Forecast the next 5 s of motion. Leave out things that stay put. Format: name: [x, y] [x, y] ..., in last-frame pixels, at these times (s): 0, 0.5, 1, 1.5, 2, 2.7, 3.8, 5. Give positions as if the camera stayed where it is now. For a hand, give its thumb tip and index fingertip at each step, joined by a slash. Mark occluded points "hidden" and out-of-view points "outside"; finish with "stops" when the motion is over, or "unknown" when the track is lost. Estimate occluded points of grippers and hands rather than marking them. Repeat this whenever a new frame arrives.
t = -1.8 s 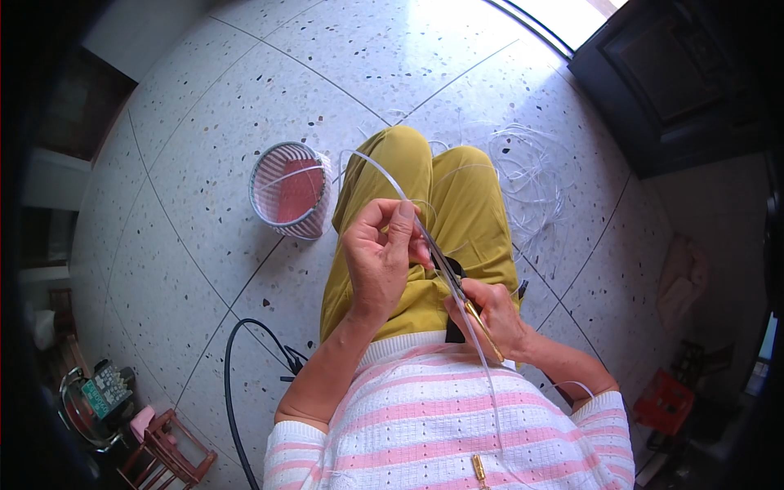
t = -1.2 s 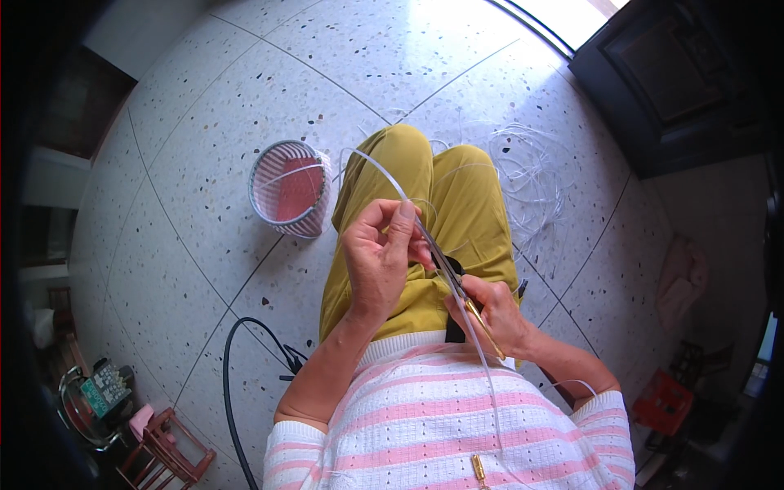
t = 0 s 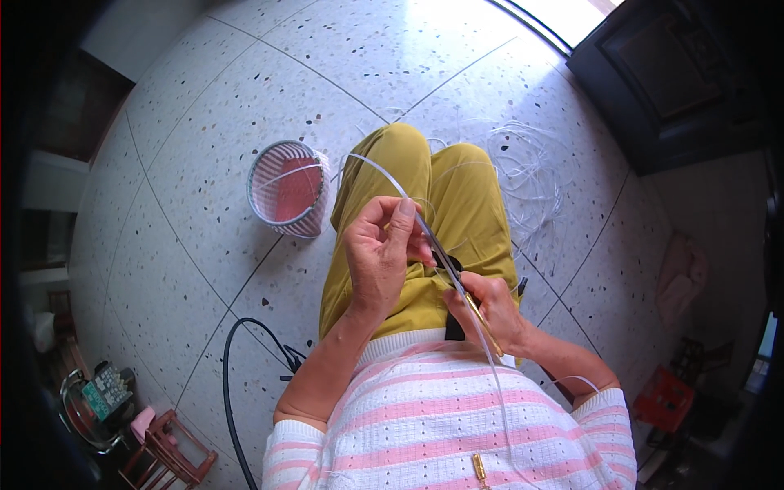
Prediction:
gold-handled scissors: [461, 290] [462, 291] [462, 294] [463, 297] [461, 294] [464, 297] [464, 287] [474, 249]
right hand: [447, 295]/[466, 306] [448, 296]/[464, 305] [449, 300]/[467, 308] [450, 299]/[460, 311] [450, 299]/[463, 307] [450, 300]/[464, 311] [447, 296]/[462, 317] [456, 267]/[463, 287]

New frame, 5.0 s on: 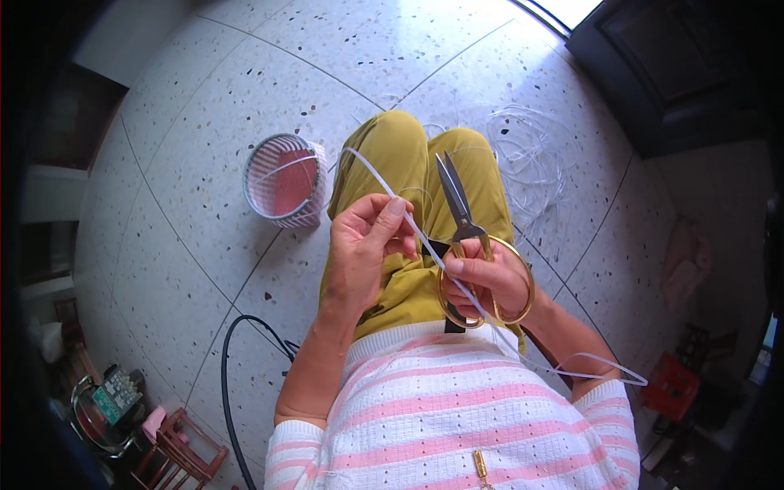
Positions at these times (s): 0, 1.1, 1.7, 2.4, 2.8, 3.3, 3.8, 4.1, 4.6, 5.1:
gold-handled scissors: [470, 239] [489, 262] [472, 240] [460, 295] [462, 304] [466, 305] [471, 301] [469, 300] [461, 296] [464, 305]
long white plastic strip: [409, 220] [299, 188] [378, 211] [370, 232] [373, 233] [374, 234] [374, 237] [374, 233] [381, 236] [386, 238]
left hand: [400, 202]/[410, 210] [199, 117]/[210, 112] [368, 233]/[382, 249] [360, 218]/[366, 225] [363, 220]/[369, 228] [371, 224]/[375, 232] [364, 223]/[366, 231] [379, 234]/[379, 231] [380, 237]/[387, 238] [389, 241]/[391, 246]
right hand: [452, 259]/[461, 280] [479, 292]/[495, 303] [456, 275]/[473, 292] [441, 323]/[465, 326] [439, 324]/[473, 328] [443, 317]/[474, 326] [451, 313]/[478, 331] [446, 314]/[472, 330] [444, 315]/[471, 329] [446, 323]/[470, 335]

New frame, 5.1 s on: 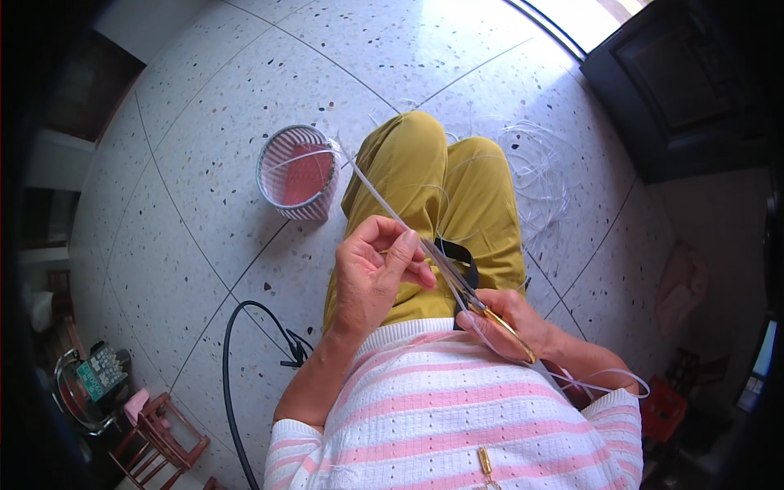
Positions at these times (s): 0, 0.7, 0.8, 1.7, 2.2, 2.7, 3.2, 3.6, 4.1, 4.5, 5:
right hand: [458, 318]/[478, 333] [468, 316]/[474, 323] [469, 315]/[476, 322] [465, 317]/[478, 324] [466, 317]/[480, 325] [466, 315]/[484, 326] [465, 314]/[481, 324] [465, 313]/[481, 323] [463, 309]/[480, 320] stops

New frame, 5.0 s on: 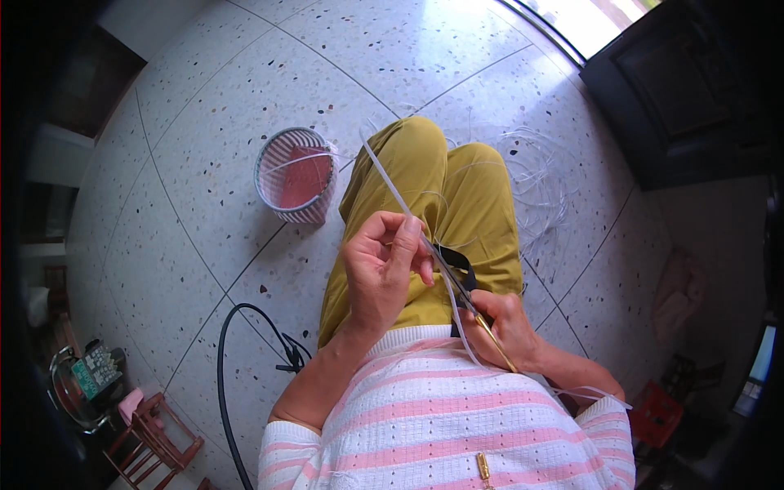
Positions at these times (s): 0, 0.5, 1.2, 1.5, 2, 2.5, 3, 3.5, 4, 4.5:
right hand: [458, 312]/[476, 324] [458, 318]/[475, 325] [458, 313]/[471, 324] [459, 315]/[469, 322] [457, 312]/[469, 321] [454, 309]/[471, 320] [449, 309]/[469, 320] stops

